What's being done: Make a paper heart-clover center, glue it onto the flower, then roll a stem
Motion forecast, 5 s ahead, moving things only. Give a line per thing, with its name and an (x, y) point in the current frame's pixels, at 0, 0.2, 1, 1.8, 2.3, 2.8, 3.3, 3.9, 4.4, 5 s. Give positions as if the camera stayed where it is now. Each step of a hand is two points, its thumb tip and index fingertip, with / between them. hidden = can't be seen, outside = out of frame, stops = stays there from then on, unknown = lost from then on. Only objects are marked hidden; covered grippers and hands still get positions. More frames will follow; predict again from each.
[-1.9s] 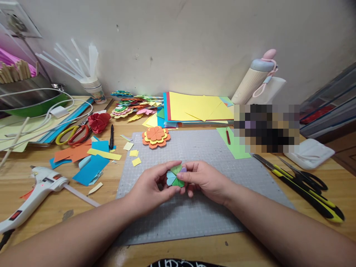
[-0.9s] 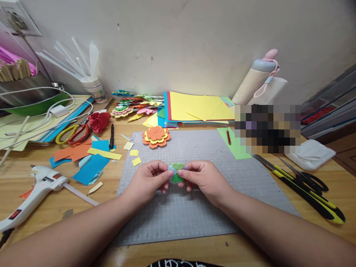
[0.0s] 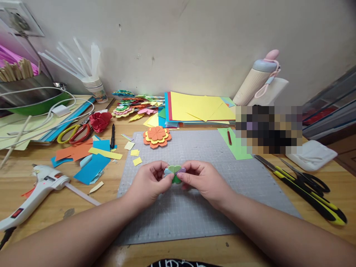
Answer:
multicolored paper heart clover: (175, 174) (176, 174) (179, 204) (179, 205) (174, 177) (174, 177) (176, 179) (180, 171) stops
left hand: (176, 175)/(171, 174) (177, 176)/(171, 177) (176, 209)/(179, 200) (173, 202)/(181, 201) (178, 176)/(172, 182) (177, 177)/(171, 183) (180, 178)/(172, 185) (176, 168)/(173, 176) (179, 171)/(170, 179) (180, 174)/(171, 177)
right hand: (175, 175)/(180, 176) (179, 176)/(182, 178) (191, 198)/(182, 201) (190, 198)/(181, 201) (179, 176)/(188, 190) (179, 175)/(189, 190) (177, 178)/(184, 186) (179, 169)/(186, 179) (178, 171)/(186, 183) (176, 172)/(184, 182)

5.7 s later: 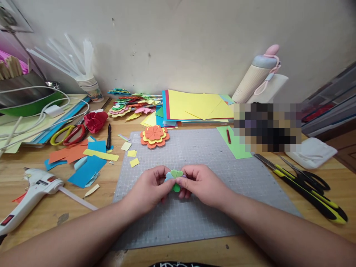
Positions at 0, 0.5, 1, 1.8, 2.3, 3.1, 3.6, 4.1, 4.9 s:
multicolored paper heart clover: (176, 179) (175, 174) (178, 182) (180, 175) (177, 177) (171, 177) (171, 178) (174, 202) (178, 204)
left hand: (181, 180)/(173, 185) (175, 168)/(169, 174) (181, 171)/(175, 176) (175, 169)/(171, 182) (179, 176)/(170, 180) (174, 177)/(169, 182) (172, 179)/(169, 185) (161, 200)/(164, 202) (166, 193)/(174, 199)
right hand: (173, 180)/(180, 187) (172, 173)/(179, 181) (174, 181)/(179, 188) (177, 172)/(178, 182) (172, 177)/(176, 186) (170, 178)/(171, 190) (169, 179)/(170, 191) (179, 182)/(174, 186) (178, 195)/(179, 202)

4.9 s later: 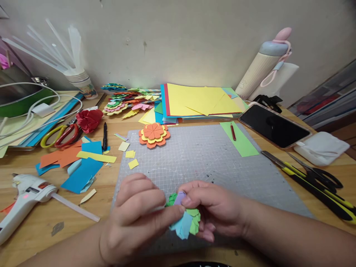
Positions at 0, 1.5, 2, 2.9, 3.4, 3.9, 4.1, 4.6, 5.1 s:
multicolored paper heart clover: (183, 215) (176, 183) (175, 183) (176, 193) (173, 185) (175, 191) (177, 191) (188, 202) (198, 188)
left hand: (169, 203)/(179, 210) (176, 178)/(170, 192) (178, 179)/(168, 193) (183, 193)/(173, 198) (180, 181)/(174, 189) (181, 188)/(176, 195) (182, 190)/(174, 197) (194, 199)/(179, 202) (156, 171)/(153, 173)
right hand: (183, 204)/(184, 211) (177, 179)/(181, 195) (176, 178)/(179, 193) (172, 190)/(183, 198) (173, 182)/(179, 193) (171, 191)/(179, 196) (170, 195)/(180, 198) (185, 203)/(191, 208) (196, 186)/(199, 196)

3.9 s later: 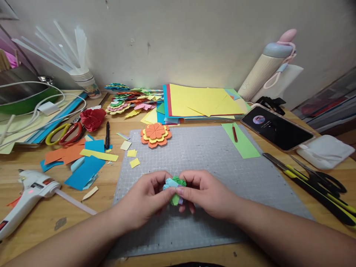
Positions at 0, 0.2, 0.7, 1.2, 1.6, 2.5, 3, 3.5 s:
multicolored paper heart clover: (175, 190) (177, 190) (188, 201) (198, 188) stops
small yellow paper square: (134, 162) (134, 162) (134, 162) (134, 162) (134, 162) (141, 163) hidden hidden
left hand: (181, 187)/(176, 194) (182, 190)/(174, 197) (194, 198)/(179, 201) (157, 170)/(154, 172) (139, 165)/(130, 167) (144, 162)/(138, 168) (133, 146)/(131, 147) (135, 151)/(129, 152)
right hand: (171, 190)/(179, 196) (170, 194)/(180, 197) (184, 202)/(191, 207) (196, 185)/(199, 196) stops

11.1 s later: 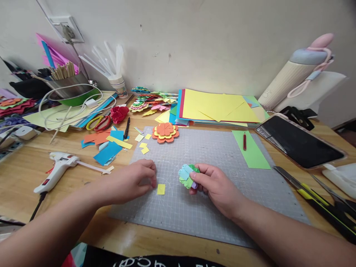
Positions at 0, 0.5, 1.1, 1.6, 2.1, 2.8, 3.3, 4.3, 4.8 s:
multicolored paper heart clover: (188, 177) (189, 177) (188, 176) (187, 182) (188, 181) (188, 181) (188, 181) (185, 181) (184, 184)
small yellow paper square: (161, 189) (161, 190) (161, 188) (179, 170) (184, 179) (184, 179) (185, 182) (182, 180) (182, 185)
left hand: (152, 186)/(156, 190) (157, 184)/(159, 186) (155, 183)/(155, 186) (167, 170)/(170, 172) (172, 177)/(175, 179) (174, 184)/(178, 186) (179, 179)/(176, 178) (183, 178)/(176, 182) (185, 185)/(179, 184)
right hand: (187, 173)/(190, 181) (187, 173)/(189, 183) (187, 173)/(190, 183) (186, 179)/(187, 186) (187, 178)/(187, 185) (186, 177)/(188, 185) (187, 178)/(192, 189) (186, 181)/(186, 187) (183, 187)/(189, 192)

